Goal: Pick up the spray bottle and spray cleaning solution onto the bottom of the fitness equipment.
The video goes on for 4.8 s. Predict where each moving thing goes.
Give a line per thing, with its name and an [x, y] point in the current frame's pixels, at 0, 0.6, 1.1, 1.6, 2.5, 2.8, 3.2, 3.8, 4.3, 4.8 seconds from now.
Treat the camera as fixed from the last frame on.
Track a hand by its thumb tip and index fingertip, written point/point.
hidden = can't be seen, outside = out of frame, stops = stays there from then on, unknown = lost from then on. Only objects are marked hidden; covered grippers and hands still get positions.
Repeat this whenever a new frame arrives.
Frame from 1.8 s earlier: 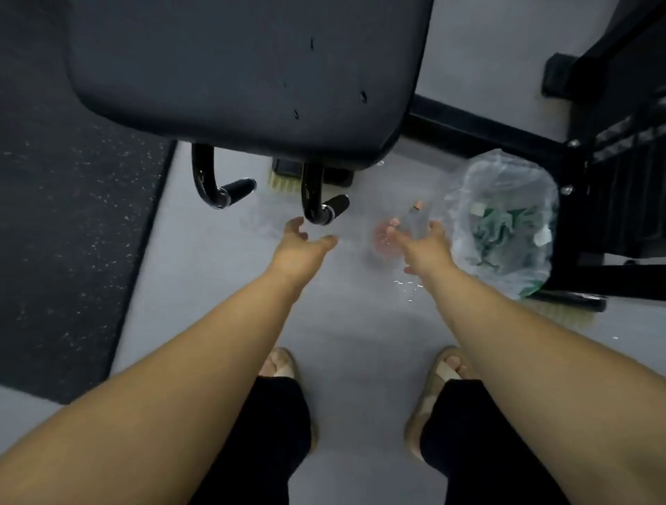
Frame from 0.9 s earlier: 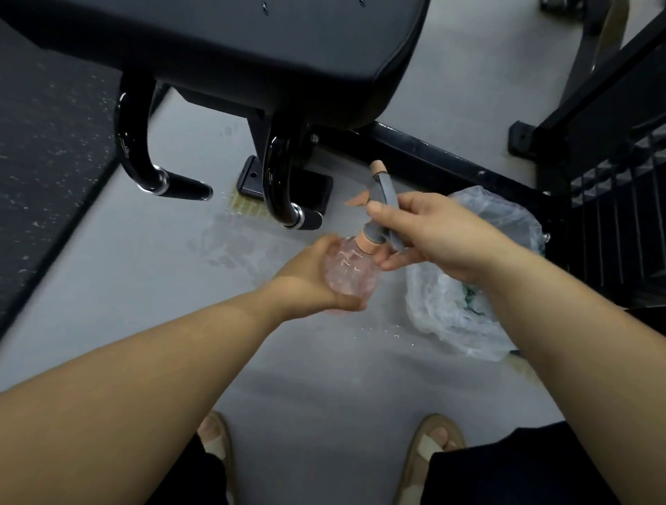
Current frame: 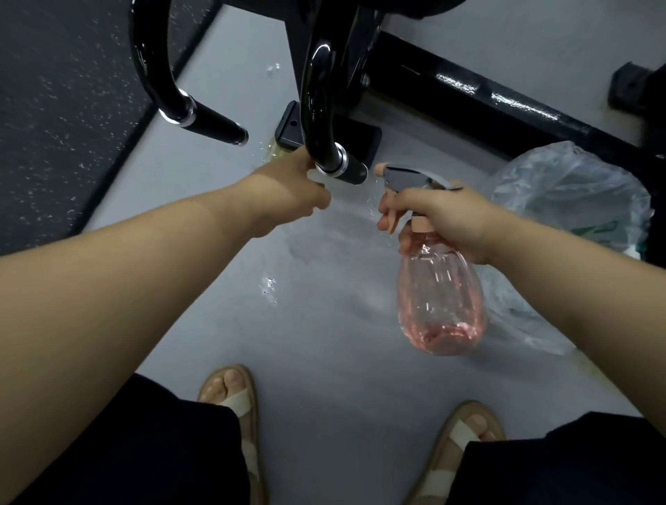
pink spray bottle: [437, 275] [438, 272] [405, 291] [279, 287] [236, 251] [242, 240] [228, 263] [206, 261] [107, 223] [122, 222]
left hand: [332, 202]/[342, 157] [324, 201]/[336, 155] [308, 226]/[332, 181] [321, 264]/[348, 201] [283, 200]/[289, 201] [284, 178]/[282, 184] [297, 215]/[298, 213] [257, 209]/[263, 196] [152, 155]/[163, 132] [164, 157]/[173, 152]
right hand: [381, 204]/[377, 216] [381, 201]/[377, 213] [351, 216]/[353, 219] [268, 229]/[297, 198] [351, 161]/[350, 151] [347, 161]/[347, 153] [345, 148]/[345, 151] [333, 190]/[323, 192] [193, 98]/[189, 107] [205, 112]/[213, 120]

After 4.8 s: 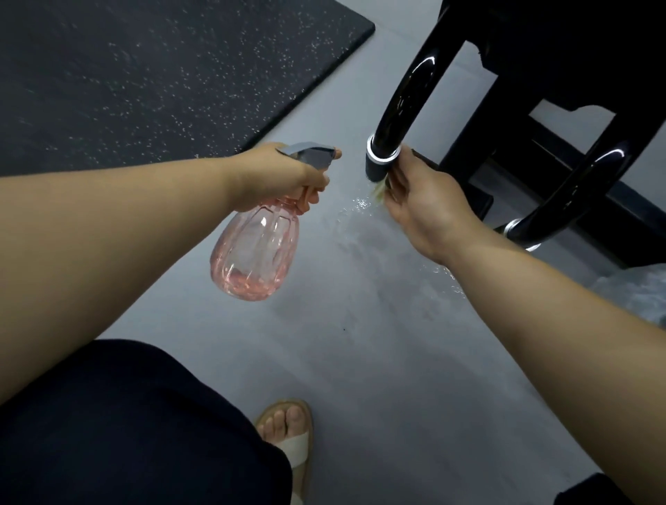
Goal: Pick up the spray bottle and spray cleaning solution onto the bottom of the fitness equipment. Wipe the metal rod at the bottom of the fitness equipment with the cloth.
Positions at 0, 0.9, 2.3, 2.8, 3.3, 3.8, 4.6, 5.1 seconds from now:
pink spray bottle: [264, 232] [398, 298] [421, 276] [438, 308] [519, 333] [529, 315] [548, 317] [548, 317]
green cleaning cloth: outside outside outside outside outside outside [653, 372] outside
left hand: [330, 182]/[333, 178] [410, 257]/[417, 248] [349, 199]/[372, 159] [369, 223]/[368, 189] [504, 271]/[504, 253] [499, 272]/[494, 237] [661, 377]/[635, 326] outside/[642, 319]
right hand: [390, 153]/[379, 158] [367, 259]/[375, 210] [398, 203]/[391, 209] [410, 243]/[411, 234] [490, 295]/[512, 297] [529, 296]/[534, 294] [645, 362]/outside outside

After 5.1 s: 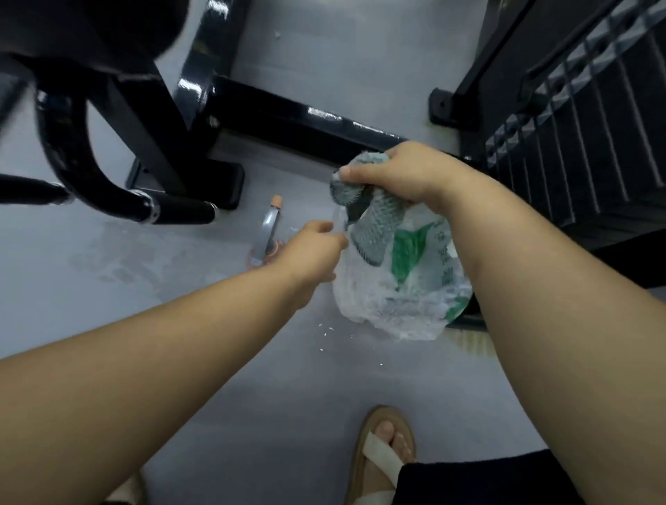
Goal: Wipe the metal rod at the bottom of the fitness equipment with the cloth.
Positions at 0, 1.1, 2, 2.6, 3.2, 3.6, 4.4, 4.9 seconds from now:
green cleaning cloth: [369, 206] [75, 241] [118, 241] [109, 261] [219, 255] [145, 229] [171, 238] [152, 245]
left hand: [346, 238]/[337, 223] [77, 262]/[121, 240] [34, 195]/[63, 189] [56, 266]/[24, 274] [114, 281]/[142, 274] [136, 221]/[142, 196] [124, 211]/[139, 203] [122, 214]/[140, 206]
right hand: [331, 172]/[355, 186] [178, 226]/[195, 205] [196, 174]/[209, 137] [177, 216]/[192, 243] [226, 216]/[224, 223] [139, 158]/[117, 186] [153, 166]/[144, 176] [162, 186]/[148, 196]

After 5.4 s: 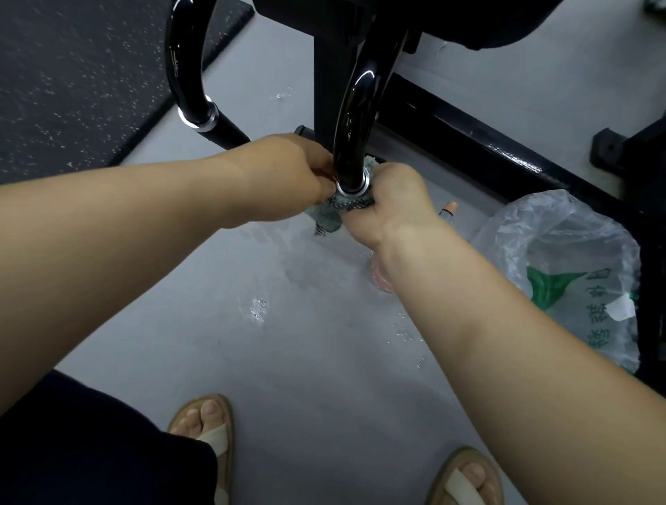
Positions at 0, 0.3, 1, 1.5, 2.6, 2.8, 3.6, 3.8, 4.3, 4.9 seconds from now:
green cleaning cloth: [338, 206] [337, 193] [334, 192] [341, 203] [332, 117] [323, 90] [356, 103] [350, 140] [336, 115] [346, 189]
left hand: [339, 187]/[357, 190] [323, 177]/[350, 170] [312, 184]/[350, 165] [305, 185]/[348, 164] [278, 180]/[320, 180] [289, 174]/[324, 156] [293, 85]/[333, 101] [311, 128]/[337, 157] [302, 74]/[342, 101] [332, 126]/[347, 141]
right hand: [356, 180]/[346, 164] [359, 168]/[340, 170] [359, 171]/[341, 175] [355, 182]/[345, 191] [319, 88]/[338, 101] [355, 21]/[354, 43] [329, 86]/[367, 85] [307, 131]/[362, 120] [325, 31]/[334, 69] [324, 177]/[356, 154]

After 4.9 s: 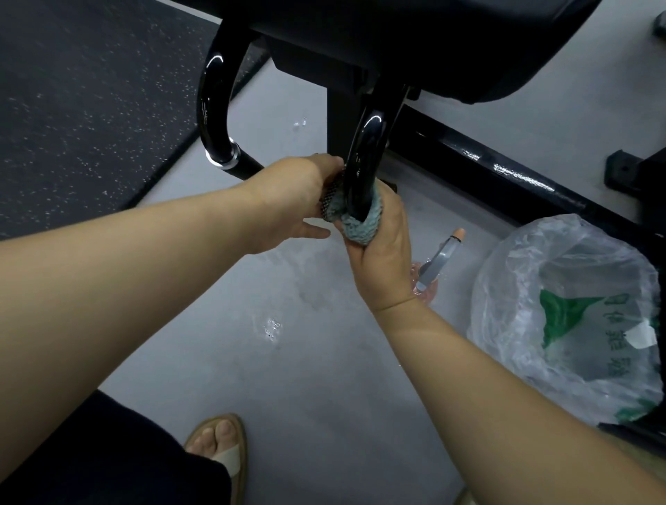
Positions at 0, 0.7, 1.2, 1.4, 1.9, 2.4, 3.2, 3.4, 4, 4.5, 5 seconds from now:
green cleaning cloth: [356, 219] [351, 210] [363, 224] [375, 222] [374, 225] [366, 207] [329, 192] [237, 168] [209, 127] [223, 99] [237, 106]
left hand: [342, 164]/[357, 175] [333, 182]/[341, 191] [349, 216]/[364, 192] [351, 235]/[372, 206] [357, 233]/[374, 212] [334, 215]/[347, 217] [210, 194]/[239, 169] [205, 170]/[238, 156] [170, 176]/[213, 168] [172, 151]/[223, 127] [169, 151]/[222, 143]
right hand: [335, 209]/[366, 186] [367, 158]/[350, 178] [388, 178]/[353, 177] [391, 191]/[363, 202] [364, 203]/[363, 202] [356, 205]/[343, 215] [356, 204]/[354, 178] [261, 155]/[239, 142] [176, 119]/[249, 128] [213, 67]/[266, 73] [217, 77]/[255, 96]

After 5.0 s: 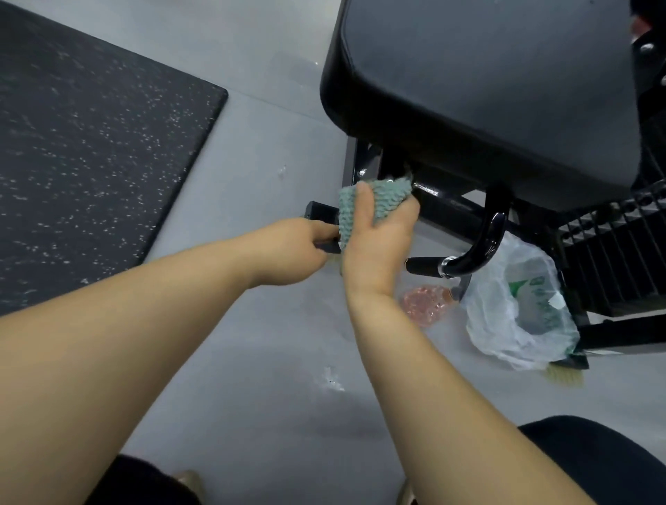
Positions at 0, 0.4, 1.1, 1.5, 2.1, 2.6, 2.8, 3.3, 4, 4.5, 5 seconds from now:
green cleaning cloth: [373, 205] [366, 214] [365, 258] [339, 245] [330, 255] [325, 252] [320, 252] [315, 238] [316, 228] [316, 222] [312, 250]
left hand: [317, 250]/[352, 234] [321, 259]/[341, 250] [329, 246]/[348, 229] [331, 248]/[351, 240] [325, 236]/[344, 233] [314, 238]/[346, 238] [319, 246]/[356, 236] [325, 246]/[342, 220] [319, 244]/[335, 233] [323, 244]/[338, 213] [330, 264]/[355, 233]
right hand: [362, 185]/[380, 194] [361, 190]/[389, 188] [373, 244]/[379, 226] [357, 204]/[328, 207] [332, 214]/[326, 227] [334, 217]/[323, 227] [324, 220]/[321, 234] [329, 246]/[335, 238] unknown

